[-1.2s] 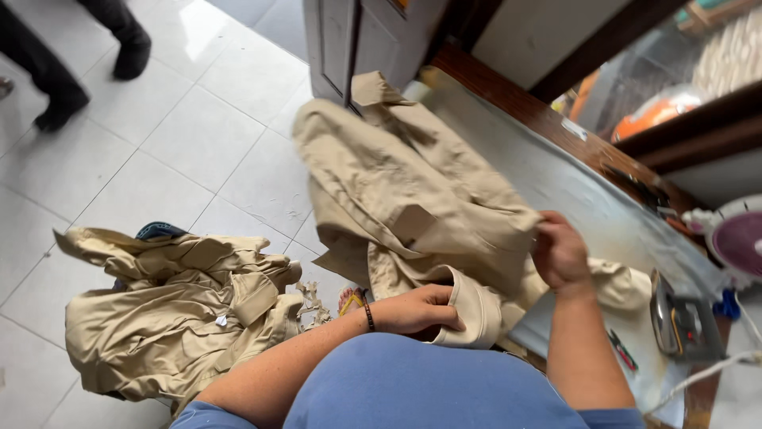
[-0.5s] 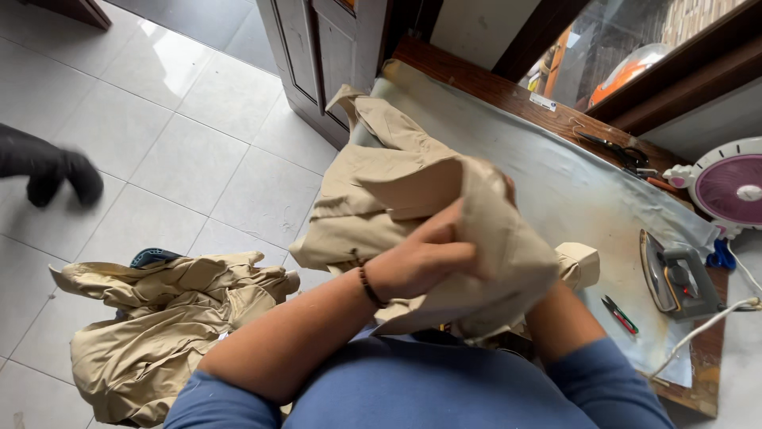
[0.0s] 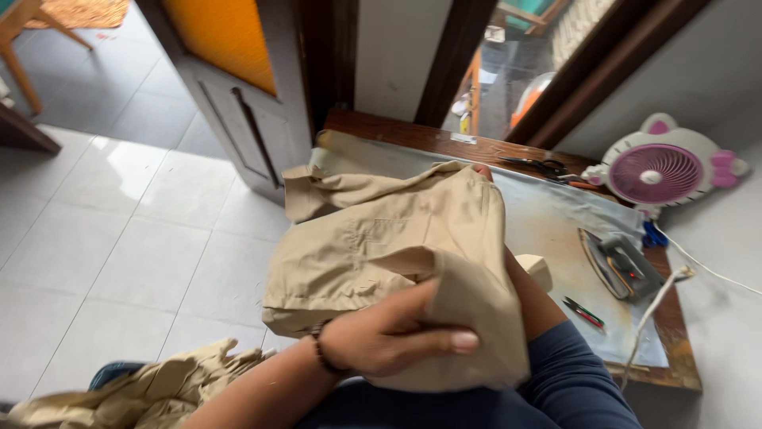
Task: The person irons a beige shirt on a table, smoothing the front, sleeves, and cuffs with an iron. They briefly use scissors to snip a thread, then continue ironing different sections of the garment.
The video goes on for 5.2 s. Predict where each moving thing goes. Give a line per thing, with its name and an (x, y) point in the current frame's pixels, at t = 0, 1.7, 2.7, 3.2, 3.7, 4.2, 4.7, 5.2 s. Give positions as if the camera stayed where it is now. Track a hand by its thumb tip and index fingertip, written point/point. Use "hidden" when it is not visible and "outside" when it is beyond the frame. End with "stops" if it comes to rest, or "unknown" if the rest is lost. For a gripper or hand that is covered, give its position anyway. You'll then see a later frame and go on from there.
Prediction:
beige long-sleeved shirt: (399, 256) (449, 139) (423, 151) (382, 160) (404, 170) (401, 213) (399, 217) (385, 223)
left hand: (468, 348)/(484, 326) (387, 30)/(373, 41) (416, 62)/(385, 60) (309, 56)/(301, 57) (381, 103)/(373, 97) (289, 220)/(264, 221) (411, 258)/(415, 248) (408, 283)/(404, 254)
right hand: (442, 199)/(464, 189) (570, 207)/(572, 198) (393, 242)/(409, 225) (521, 270)/(517, 252) (353, 255)/(349, 244) (538, 275)/(537, 270) (568, 246)/(570, 245) (592, 243)/(606, 239)

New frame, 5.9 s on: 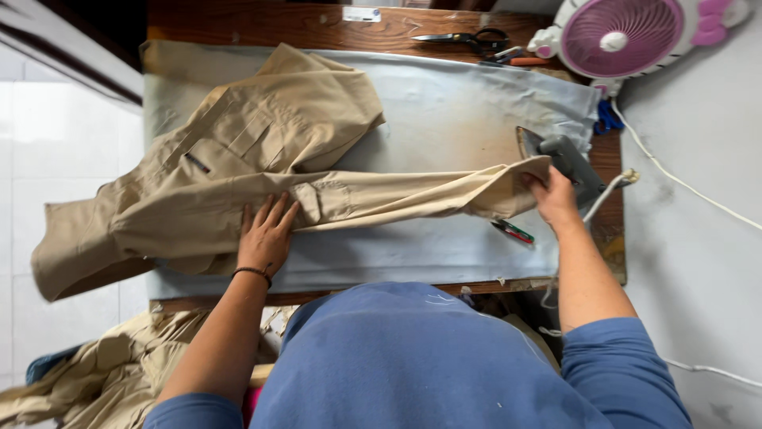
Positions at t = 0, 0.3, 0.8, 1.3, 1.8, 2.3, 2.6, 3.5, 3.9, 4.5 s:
beige long-sleeved shirt: (262, 167) (264, 164) (262, 165) (267, 170) (259, 174) (246, 179) (248, 178) (269, 171) (266, 165) (271, 199)
left hand: (289, 240)/(298, 210) (291, 246)/(300, 209) (291, 248)/(299, 211) (291, 249)/(299, 212) (293, 255)/(305, 233) (215, 256)/(223, 246) (215, 227)/(216, 217) (185, 210)/(188, 203) (180, 219)/(186, 191) (243, 305)/(256, 274)
right hand: (518, 181)/(528, 174) (516, 181)/(528, 180) (513, 209)/(518, 189) (504, 179)/(498, 177) (525, 222)/(514, 218) (511, 221)/(513, 197) (505, 224)/(512, 200) (522, 199)/(519, 193) (535, 138)/(544, 138) (511, 210)/(500, 202)

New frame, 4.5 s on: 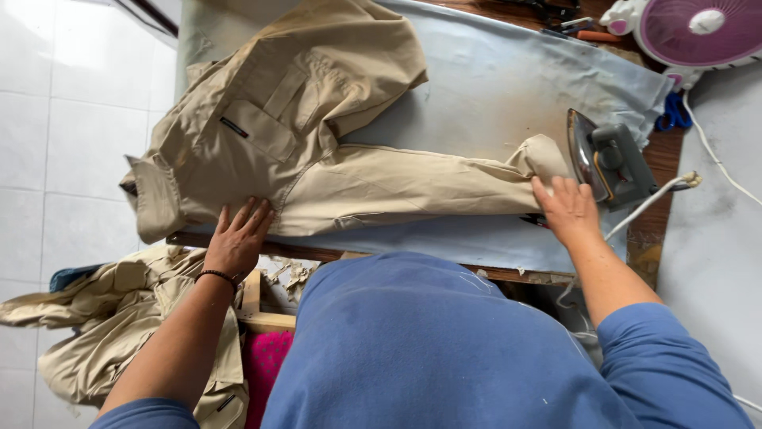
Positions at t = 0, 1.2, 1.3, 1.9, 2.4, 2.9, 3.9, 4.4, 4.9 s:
beige long-sleeved shirt: (298, 143) (303, 120) (298, 119) (294, 135) (313, 127) (327, 122) (322, 131) (313, 139) (301, 138)
gray electric iron: (607, 161) (607, 161) (607, 161) (607, 161) (625, 143) (606, 152) stops
left hand: (257, 247)/(273, 219) (338, 158)/(333, 154) (333, 152)/(329, 148) (402, 191)/(407, 171) (563, 160)/(555, 121) (546, 196)/(578, 152) (564, 211)/(584, 197) (531, 185)/(551, 165) (518, 196)/(540, 167)
right hand: (549, 194)/(539, 184) (541, 185)/(542, 175) (550, 176)/(552, 166) (592, 147)/(616, 128) (615, 164)/(628, 157) (592, 213)/(596, 200) (583, 229)/(618, 209) (577, 146)/(589, 146) (553, 150)/(563, 140)

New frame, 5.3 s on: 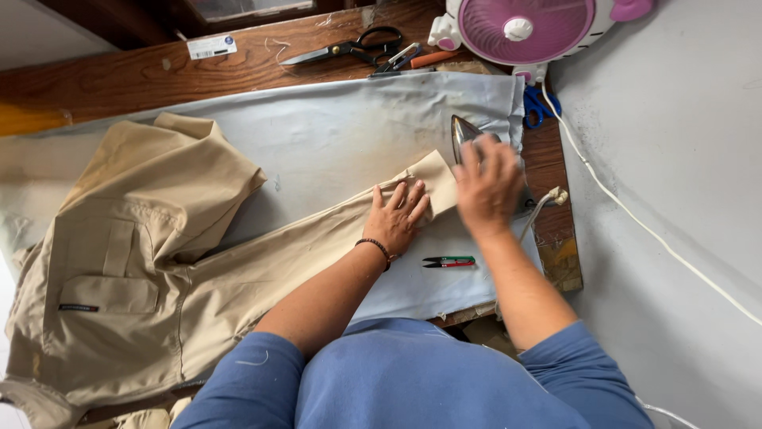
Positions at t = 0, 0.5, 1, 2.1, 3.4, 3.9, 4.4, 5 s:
beige long-sleeved shirt: (173, 265) (173, 265) (173, 265) (173, 265) (181, 265) (182, 259) (185, 259) (191, 257)
gray electric iron: (479, 149) (486, 174) (433, 180) (406, 190) (267, 273) (257, 289) (264, 265) (231, 323)
left hand: (417, 237)/(429, 202) (419, 238)/(429, 203) (383, 249)/(384, 215) (297, 344)/(289, 317) (227, 352)/(232, 355) (190, 366)/(198, 366) (192, 366)/(197, 370) (199, 371)/(197, 374)
right hand: (460, 172)/(469, 151) (479, 168)/(511, 167) (427, 177)/(453, 173) (391, 193)/(420, 183) (273, 307)/(270, 283) (250, 322)/(247, 298) (247, 296)/(258, 270) (224, 359)/(220, 336)

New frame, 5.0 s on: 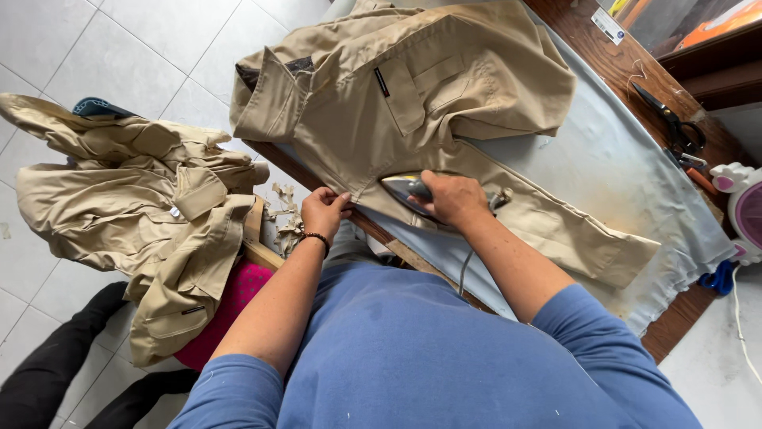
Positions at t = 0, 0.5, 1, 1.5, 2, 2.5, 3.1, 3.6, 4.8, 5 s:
beige long-sleeved shirt: (429, 125) (427, 125) (425, 129) (424, 124) (424, 124) (424, 124) (424, 124) (424, 124) (440, 132) (463, 135)
gray electric iron: (419, 194) (464, 184) (450, 226) (462, 213) (517, 237) (559, 229) (554, 210) (581, 215) (681, 329) (681, 329)
left hand: (352, 199)/(344, 200) (350, 201)/(342, 200) (349, 199)/(342, 200) (410, 199)/(427, 179) (409, 223)/(423, 167) (453, 255)/(478, 250) (482, 274)/(497, 266) (461, 274)/(480, 268) (615, 263)/(635, 237) (625, 276)/(641, 253)
right hand: (415, 213)/(430, 196) (456, 197)/(478, 185) (443, 242)/(465, 235) (454, 225)/(478, 224) (505, 247)/(531, 254) (544, 243)/(572, 242) (539, 219)/(565, 219) (562, 218)/(583, 222) (606, 277)/(616, 283) (619, 290)/(630, 297)

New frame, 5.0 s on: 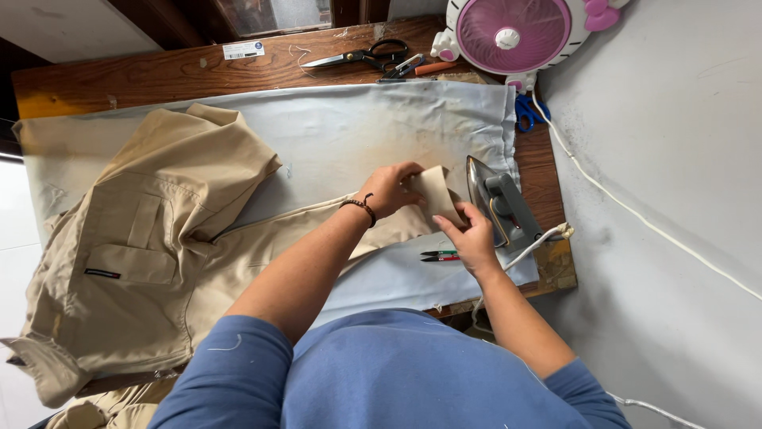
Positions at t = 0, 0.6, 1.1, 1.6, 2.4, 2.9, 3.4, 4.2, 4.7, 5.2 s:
gray electric iron: (500, 203) (500, 203) (500, 203) (500, 203) (500, 203) (500, 203) (500, 203) (500, 203) (493, 193) (429, 165)
left hand: (426, 208)/(423, 178) (432, 238)/(438, 218) (448, 211)/(438, 215) (441, 187)/(432, 188) (292, 251)/(277, 223) (279, 256)/(250, 228) (277, 219)/(271, 215) (414, 208)/(428, 183) (415, 209)/(427, 181) (391, 220)/(399, 186)
right hand: (431, 225)/(447, 218) (445, 233)/(468, 219) (462, 218)/(468, 215) (456, 176)/(462, 188) (439, 156)/(449, 159) (433, 146)/(452, 151) (441, 148)/(452, 151) (447, 154)/(460, 140) (494, 193)/(517, 195) (428, 166)/(451, 163)

